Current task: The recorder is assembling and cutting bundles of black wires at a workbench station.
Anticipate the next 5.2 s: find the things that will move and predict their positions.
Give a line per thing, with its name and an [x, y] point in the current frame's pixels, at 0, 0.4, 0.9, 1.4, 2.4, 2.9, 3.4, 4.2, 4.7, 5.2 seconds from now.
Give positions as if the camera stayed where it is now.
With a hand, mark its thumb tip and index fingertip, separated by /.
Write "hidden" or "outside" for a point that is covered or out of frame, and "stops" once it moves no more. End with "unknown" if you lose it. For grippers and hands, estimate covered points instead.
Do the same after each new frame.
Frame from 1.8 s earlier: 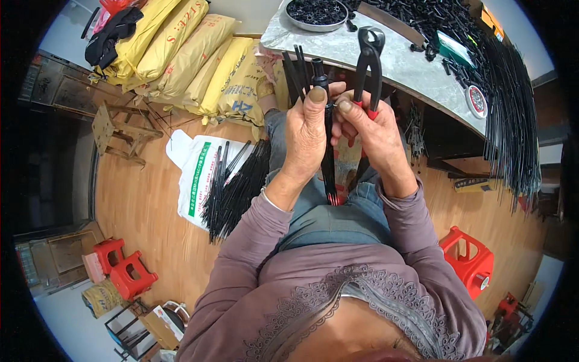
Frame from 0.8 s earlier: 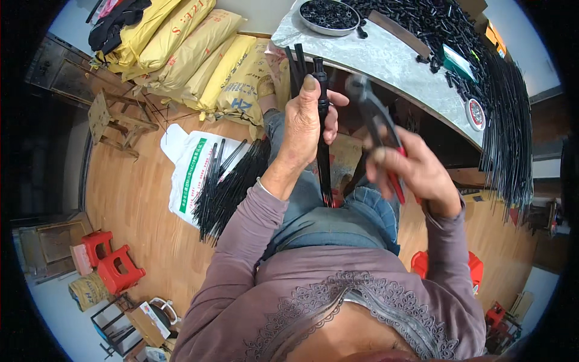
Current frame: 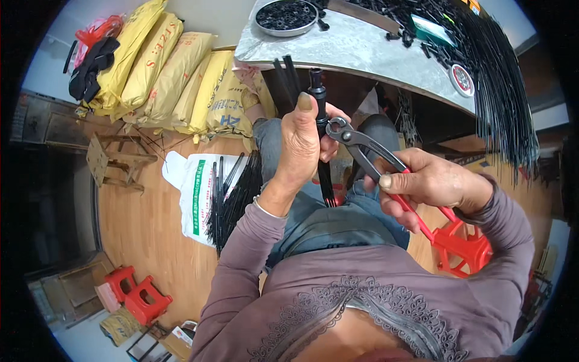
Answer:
red-handled end-cutting pliers: [389, 170] [386, 156] [395, 150] [406, 65] stops
black umbrella rib assembly with runner: [319, 136] [319, 137] [325, 133] [297, 130] [407, 132] [335, 145] [331, 153] [340, 143] [336, 129] [332, 124]
left hand: [300, 96]/[342, 125] [292, 89]/[337, 122] [302, 87]/[345, 116] [283, 62]/[293, 82] [388, 135]/[385, 128] [342, 111]/[340, 102] [317, 104]/[325, 119] [335, 89]/[334, 101] [274, 19]/[268, 22] [271, 20]/[265, 19]
right hand: [382, 184]/[371, 191] [384, 171]/[388, 172] [386, 167]/[385, 164] [396, 69]/[412, 62] [436, 114]/[424, 123] [329, 132]/[335, 123] [329, 133]/[338, 133] [330, 122]/[331, 117] [329, 110]/[330, 111] [325, 107]/[330, 110]

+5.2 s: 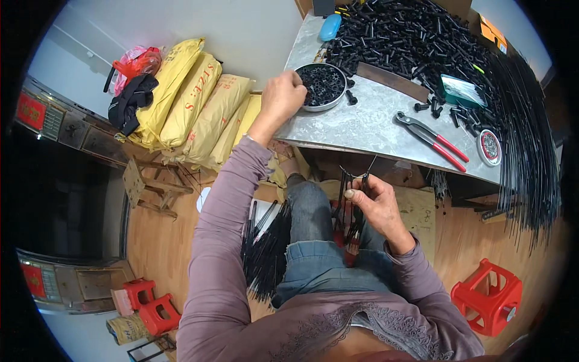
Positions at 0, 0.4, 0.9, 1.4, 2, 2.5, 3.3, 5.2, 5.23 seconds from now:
black umbrella rib assembly with runner: [353, 208] [352, 207] [352, 217] [357, 216] [361, 219] [364, 218] [369, 227] [357, 236] [356, 236]
small black plastic notch cap: hidden [345, 153] [343, 173] [351, 170] [358, 172] [358, 173] [371, 188] [351, 202] [351, 203]
left hand: [303, 87]/[296, 85] [336, 144]/[351, 141] [336, 162]/[345, 161] [348, 159]/[350, 156] [364, 179]/[363, 162] [358, 178]/[359, 161] [371, 195]/[375, 176] [365, 218]/[364, 208] [363, 216]/[365, 208]
right hand: [347, 192]/[353, 193] [346, 183]/[347, 188] [343, 195]/[341, 192] [347, 192]/[347, 192] [351, 188]/[351, 191] [363, 191]/[359, 195] [364, 208]/[371, 214] [354, 213]/[356, 221] [354, 214]/[356, 221]

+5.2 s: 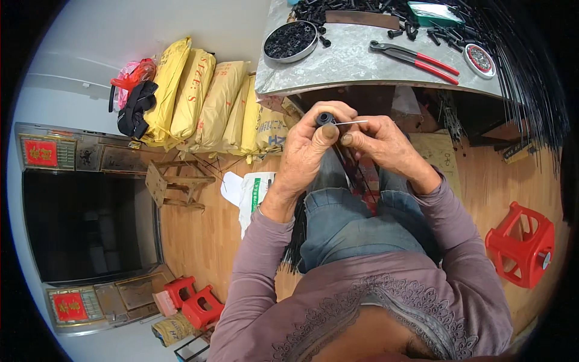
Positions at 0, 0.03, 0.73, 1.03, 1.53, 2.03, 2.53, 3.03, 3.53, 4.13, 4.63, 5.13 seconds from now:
red-handled end-cutting pliers: [415, 60] [415, 60] [415, 60] [415, 60] [415, 60] [417, 59] [387, 143] [399, 154] [346, 161] [353, 97] [363, 111] [390, 108]
black umbrella rib assembly with runner: [346, 158] [346, 159] [329, 152] [328, 155] [335, 156] [328, 149] [321, 152] [328, 161] [325, 153] stops
small black plastic notch cap: [325, 119] [325, 120] [311, 115] [314, 117] [323, 117] hidden hidden hidden hidden hidden hidden hidden
left hand: [340, 129]/[344, 126] [337, 127]/[345, 126] [298, 110]/[328, 115] [298, 111]/[331, 117] [309, 112]/[340, 123] [301, 108]/[324, 115] [287, 107]/[328, 110] [309, 116]/[339, 121] [305, 96]/[317, 103] [301, 107]/[329, 120] [302, 108]/[329, 118] [303, 106]/[331, 108]
right hand: [341, 138]/[348, 149] [341, 138]/[348, 149] [346, 120]/[346, 120] [339, 122]/[343, 119] [337, 99]/[341, 108] [422, 66]/[431, 61] [398, 162]/[392, 155] [404, 170]/[405, 164] [341, 171]/[343, 165] [333, 120]/[346, 101] [350, 124]/[361, 113] [405, 120]/[391, 102]

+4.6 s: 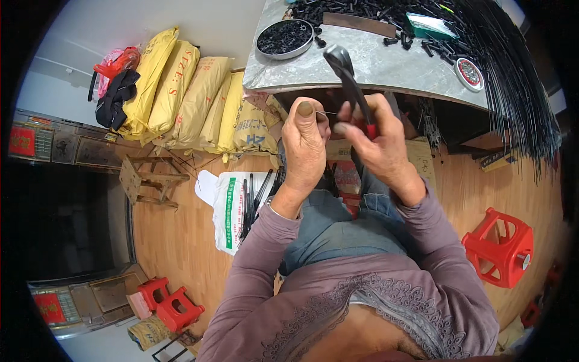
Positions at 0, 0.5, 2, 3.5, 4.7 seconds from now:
red-handled end-cutting pliers: [360, 113] [385, 113] [386, 155] [365, 189] [471, 64]
black umbrella rib assembly with runner: [324, 156] [321, 156] [323, 169] [320, 174] [338, 154]
left hand: [302, 104]/[324, 117] [304, 102]/[327, 108] [310, 118]/[328, 131] [298, 119]/[334, 142] [302, 108]/[335, 115]
right hand: [346, 125]/[358, 115] [398, 125]/[389, 106] [399, 179]/[385, 157] [370, 199]/[357, 195] [468, 67]/[470, 65]

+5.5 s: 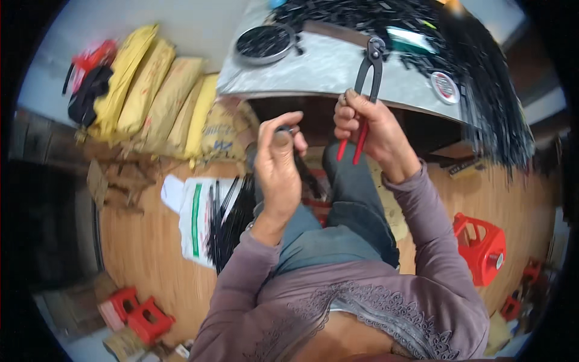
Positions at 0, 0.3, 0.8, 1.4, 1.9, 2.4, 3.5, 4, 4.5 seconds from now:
red-handled end-cutting pliers: [364, 101] [293, 120] [267, 136] [280, 137] [281, 155] [309, 182] [332, 163] [338, 162] [382, 89]
black umbrella rib assembly with runner: [302, 167] [276, 182] [264, 188] [271, 186] [268, 184] [260, 186] [272, 183] [282, 175] hidden
small black plastic notch cap: [284, 132] [257, 146] [248, 153] [254, 147] hidden hidden hidden hidden hidden
left hand: [282, 133]/[296, 116] [250, 150]/[270, 127] [241, 157]/[253, 133] [245, 150]/[267, 133] [243, 148]/[263, 130] [223, 135]/[267, 139] [244, 131]/[278, 142] [258, 128]/[288, 140] unknown
right hand: [350, 89]/[347, 105] [276, 119]/[280, 137] [258, 129]/[260, 128] [268, 140]/[267, 147] [271, 152]/[268, 144] [307, 194]/[294, 179] [324, 178]/[323, 175] [328, 173]/[322, 161] [362, 92]/[378, 84]

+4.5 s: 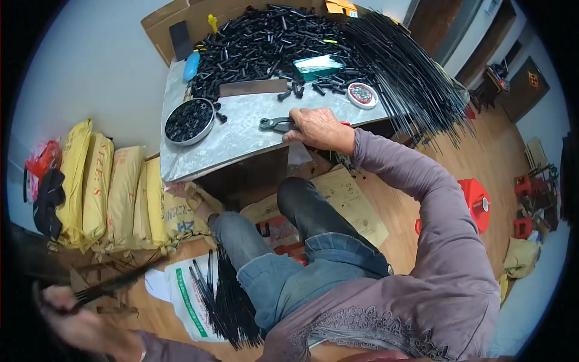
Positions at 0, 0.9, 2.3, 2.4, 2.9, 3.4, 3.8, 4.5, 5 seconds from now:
bunch of loose long black wire ribs: hidden [399, 56] [403, 35] [403, 25] [215, 26] [151, 20] [194, 35] [197, 28] [264, 56]
right hand: [287, 137]/[299, 122] [393, 47]/[396, 46] [399, 34]/[401, 36] [400, 22]/[401, 23] [254, 27]/[262, 15] [215, 110]/[225, 122] [221, 89]/[223, 99] [212, 101]/[216, 111] [277, 79]/[262, 91]

